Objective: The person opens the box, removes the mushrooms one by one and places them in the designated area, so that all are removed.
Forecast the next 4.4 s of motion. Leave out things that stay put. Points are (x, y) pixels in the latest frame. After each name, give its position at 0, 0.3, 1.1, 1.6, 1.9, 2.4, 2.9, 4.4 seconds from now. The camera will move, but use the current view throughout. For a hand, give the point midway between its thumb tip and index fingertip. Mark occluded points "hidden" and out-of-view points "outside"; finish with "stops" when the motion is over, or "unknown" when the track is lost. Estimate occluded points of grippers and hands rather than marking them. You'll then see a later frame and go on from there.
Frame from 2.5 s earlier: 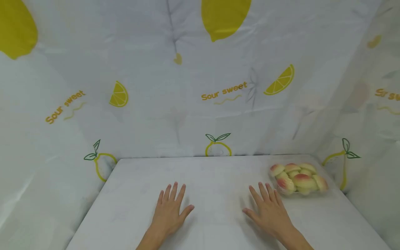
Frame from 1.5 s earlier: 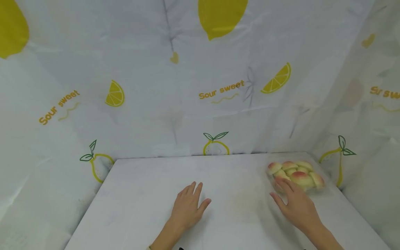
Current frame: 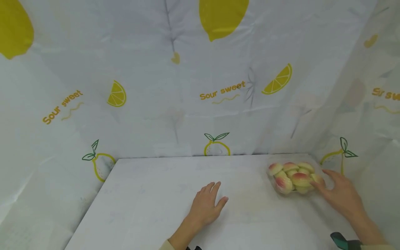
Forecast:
clear plastic clamshell box of mushrooms: (296, 176) (296, 176) (296, 176) (293, 177) (290, 178) (287, 178) (284, 178) (268, 179)
pale yellow mushroom with red-tipped cap: (302, 181) (302, 181) (302, 182) (298, 183) (296, 184) (293, 185) (289, 185) (271, 187)
left hand: (227, 191) (233, 192) (245, 190) (257, 183) (264, 182) (272, 183) (272, 179) (257, 182)
right hand: (324, 177) (329, 176) (330, 179) (326, 181) (324, 182) (322, 184) (319, 184) (301, 185)

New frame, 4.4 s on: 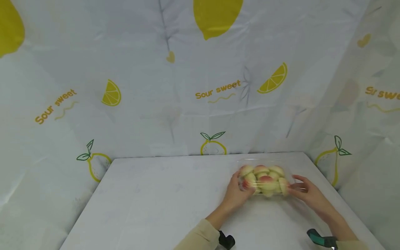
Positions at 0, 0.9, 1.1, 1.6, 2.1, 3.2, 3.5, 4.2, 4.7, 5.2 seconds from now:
clear plastic clamshell box of mushrooms: (264, 178) (249, 179) (246, 179) (238, 179) (231, 180) (217, 182) (213, 183) (207, 185) (210, 186) (211, 186)
pale yellow mushroom with red-tipped cap: (267, 185) (251, 186) (248, 186) (240, 186) (232, 187) (218, 191) (214, 191) (208, 194) (210, 195) (211, 194)
left hand: (253, 180) (237, 182) (233, 182) (226, 183) (218, 184) (203, 187) (198, 188) (192, 191) (194, 190) (195, 190)
right hand: (296, 183) (279, 184) (275, 184) (266, 184) (257, 185) (243, 188) (239, 189) (236, 194) (241, 196) (242, 194)

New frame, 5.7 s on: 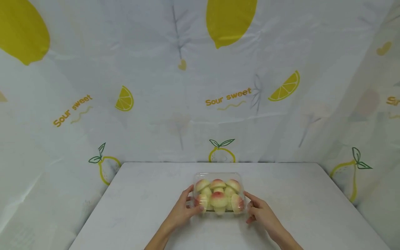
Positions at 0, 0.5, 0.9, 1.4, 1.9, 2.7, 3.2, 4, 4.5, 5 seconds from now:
left hand: (202, 197) (202, 197) (202, 199) (201, 197) (203, 200) (203, 202) (203, 203) stops
right hand: (252, 203) (252, 204) (249, 203) (249, 202) (249, 198) (252, 187) (254, 182) (253, 172) (252, 167) (251, 165)

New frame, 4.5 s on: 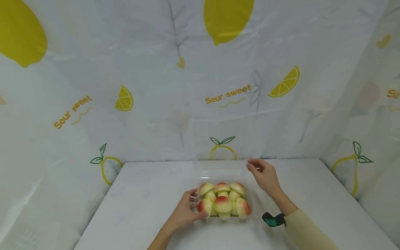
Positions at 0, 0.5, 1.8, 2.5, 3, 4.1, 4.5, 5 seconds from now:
right hand: (253, 164) (252, 162) (251, 172) (251, 176) (253, 176) (246, 182) (239, 191) (232, 201)

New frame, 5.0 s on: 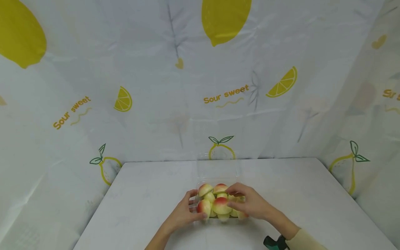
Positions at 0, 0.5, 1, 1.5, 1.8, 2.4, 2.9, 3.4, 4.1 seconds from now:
pale yellow mushroom with red-tipped cap: (222, 208) (222, 208) (222, 208) (224, 206) (225, 204) (228, 203) (232, 199) (241, 190) (252, 181)
right hand: (231, 200) (225, 207) (225, 208) (226, 206) (227, 205) (230, 202) (235, 197) (244, 188) (258, 179)

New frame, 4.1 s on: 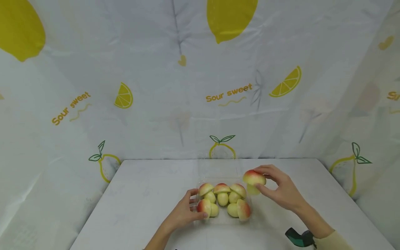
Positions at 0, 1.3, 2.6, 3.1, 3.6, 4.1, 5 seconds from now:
pale yellow mushroom with red-tipped cap: (254, 181) (264, 169) (262, 177) stops
right hand: (260, 180) (270, 166) (266, 172) (266, 172) (268, 171) (268, 171) (253, 181)

